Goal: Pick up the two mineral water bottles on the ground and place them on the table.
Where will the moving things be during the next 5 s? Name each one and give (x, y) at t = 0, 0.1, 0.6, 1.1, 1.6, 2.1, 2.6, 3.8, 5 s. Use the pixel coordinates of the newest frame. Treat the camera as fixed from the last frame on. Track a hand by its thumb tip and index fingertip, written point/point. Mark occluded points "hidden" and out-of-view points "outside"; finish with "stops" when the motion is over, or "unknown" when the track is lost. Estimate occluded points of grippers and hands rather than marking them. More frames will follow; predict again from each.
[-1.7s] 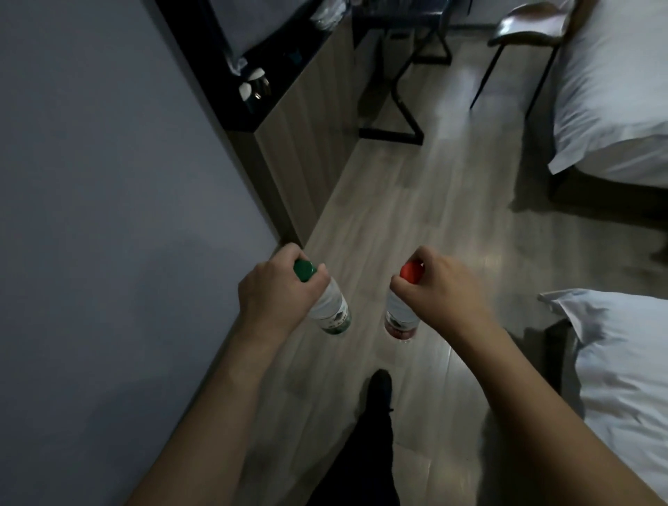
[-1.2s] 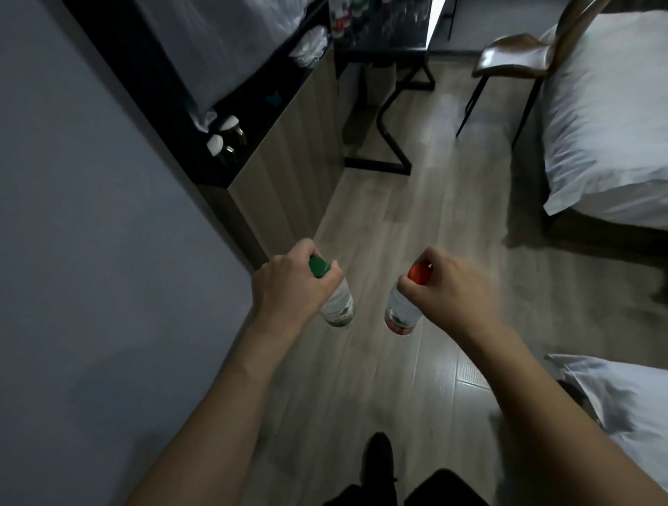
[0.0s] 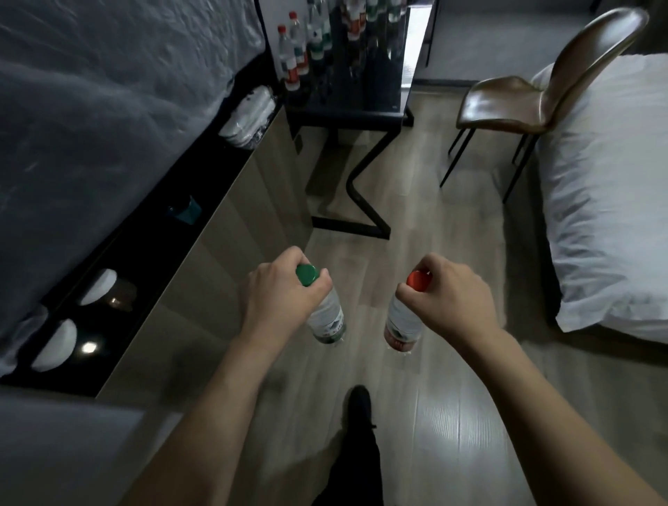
green-capped water bottle: (323, 309) (325, 276) (334, 170) (376, 111) (402, 73) (406, 29) (411, 23) outside (378, 6)
red-capped water bottle: (405, 317) (403, 299) (396, 233) (416, 187) (433, 153) (435, 107) (430, 96) (398, 55) (384, 51)
left hand: (326, 271)/(301, 280) (329, 240)/(305, 246) (339, 134)/(321, 139) (380, 80)/(369, 82) (407, 40)/(396, 44) (410, 2)/(401, 5) outside outside outside
right hand: (399, 286)/(416, 280) (391, 254)/(408, 249) (386, 152)/(399, 150) (424, 94)/(433, 94) (445, 52)/(454, 53) (442, 10)/(450, 10) outside outside outside

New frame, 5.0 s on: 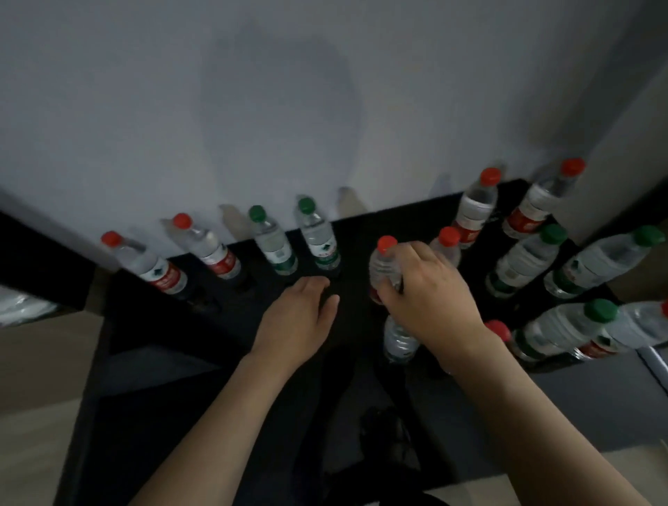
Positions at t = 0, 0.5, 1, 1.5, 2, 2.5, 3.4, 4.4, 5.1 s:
left hand: (336, 296)/(327, 279) (55, 383)/(50, 365) outside outside outside outside outside outside outside
right hand: (384, 276)/(391, 255) (115, 355)/(119, 315) outside outside outside outside outside outside outside

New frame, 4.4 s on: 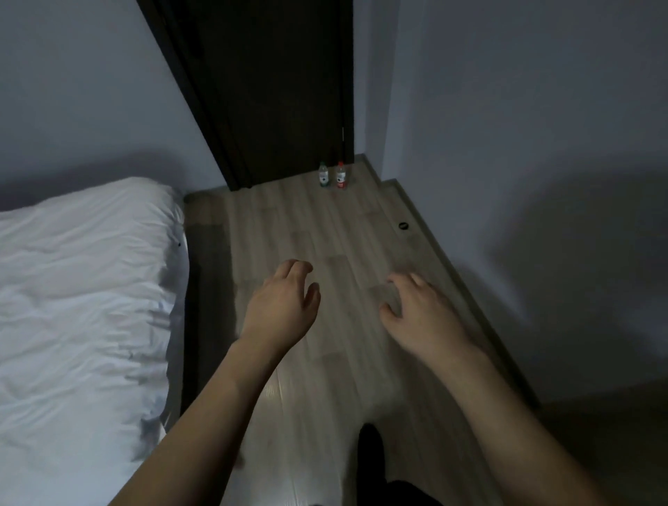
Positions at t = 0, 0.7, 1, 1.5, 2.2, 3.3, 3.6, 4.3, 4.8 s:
green-capped water bottle: (324, 175) (324, 175) (324, 175) (324, 175) (324, 175) (327, 174) (325, 169) (307, 61) (310, 38)
red-capped water bottle: (340, 175) (340, 175) (340, 175) (340, 175) (340, 175) (338, 174) (337, 168) (328, 56) (333, 44)
left hand: (315, 282)/(309, 266) (298, 143)/(295, 136) (293, 103)/(290, 99) (301, 67)/(299, 65) (289, 47)/(290, 47) (325, 164)/(324, 160) (324, 157)/(323, 156) (308, 39)/(303, 39) (311, 14)/(307, 13)
right hand: (382, 303)/(387, 278) (341, 147)/(346, 135) (330, 111)/(334, 104) (332, 72)/(336, 69) (314, 48)/(319, 49) (337, 167)/(341, 165) (335, 160)/(339, 158) (325, 42)/(328, 39) (330, 23)/(336, 24)

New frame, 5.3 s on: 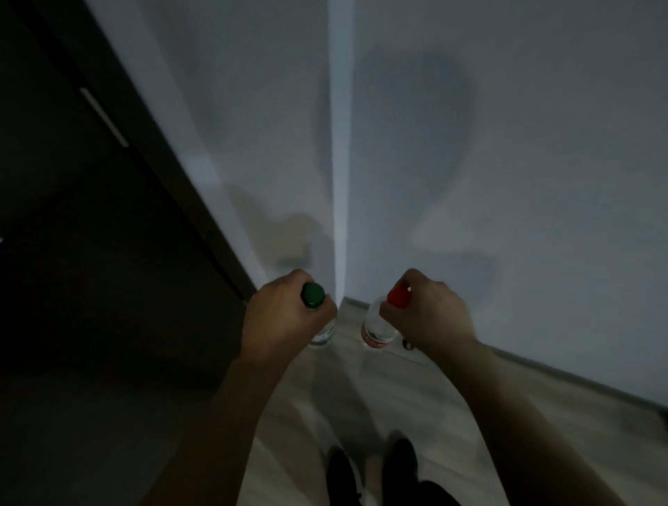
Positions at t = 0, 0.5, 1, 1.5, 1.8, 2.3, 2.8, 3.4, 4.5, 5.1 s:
green-capped water bottle: (320, 320) (494, 346) outside outside outside outside hidden hidden hidden hidden
red-capped water bottle: (382, 320) (567, 389) outside outside outside outside hidden hidden hidden hidden
left hand: (326, 296)/(310, 301) (514, 327)/(494, 322) outside outside outside outside unknown
right hand: (384, 302)/(397, 292) (594, 376)/(613, 377) outside outside outside unknown

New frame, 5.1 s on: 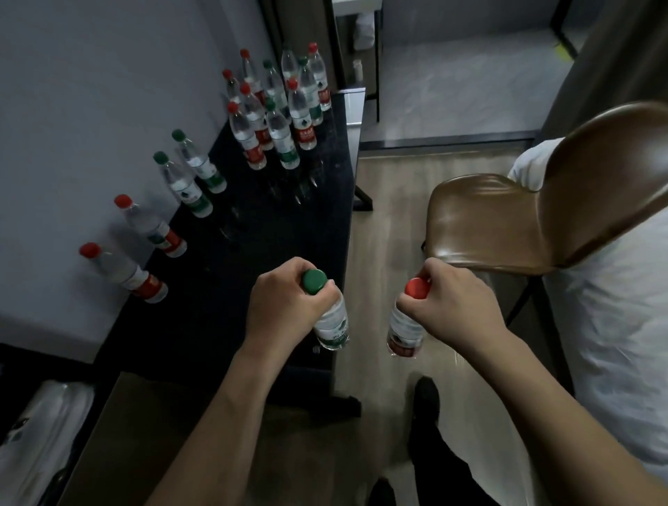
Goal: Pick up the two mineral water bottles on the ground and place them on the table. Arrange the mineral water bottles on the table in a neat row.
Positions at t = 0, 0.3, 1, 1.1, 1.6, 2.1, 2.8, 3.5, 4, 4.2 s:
green-capped water bottle: (329, 314) (344, 227) (338, 135) (335, 124) (294, 128) (249, 168) (246, 191) stops
red-capped water bottle: (408, 321) (414, 231) (381, 134) (375, 122) (322, 120) (265, 143) (255, 161) (259, 164) stops
left hand: (331, 283)/(321, 285) (347, 195)/(338, 196) (341, 104)/(334, 106) (337, 95)/(330, 98) (290, 98)/(283, 104) (240, 136)/(232, 141) (233, 163)/(228, 169) (229, 163)/(231, 172) (190, 190)/(183, 196) (156, 222)/(153, 225)
right hand: (402, 297)/(422, 290) (409, 203)/(425, 196) (374, 105)/(384, 101) (368, 94)/(377, 90) (312, 97)/(316, 92) (254, 122)/(253, 118) (240, 149)/(237, 142) (237, 151)/(236, 149) (192, 125)/(176, 117) (163, 165)/(157, 165)

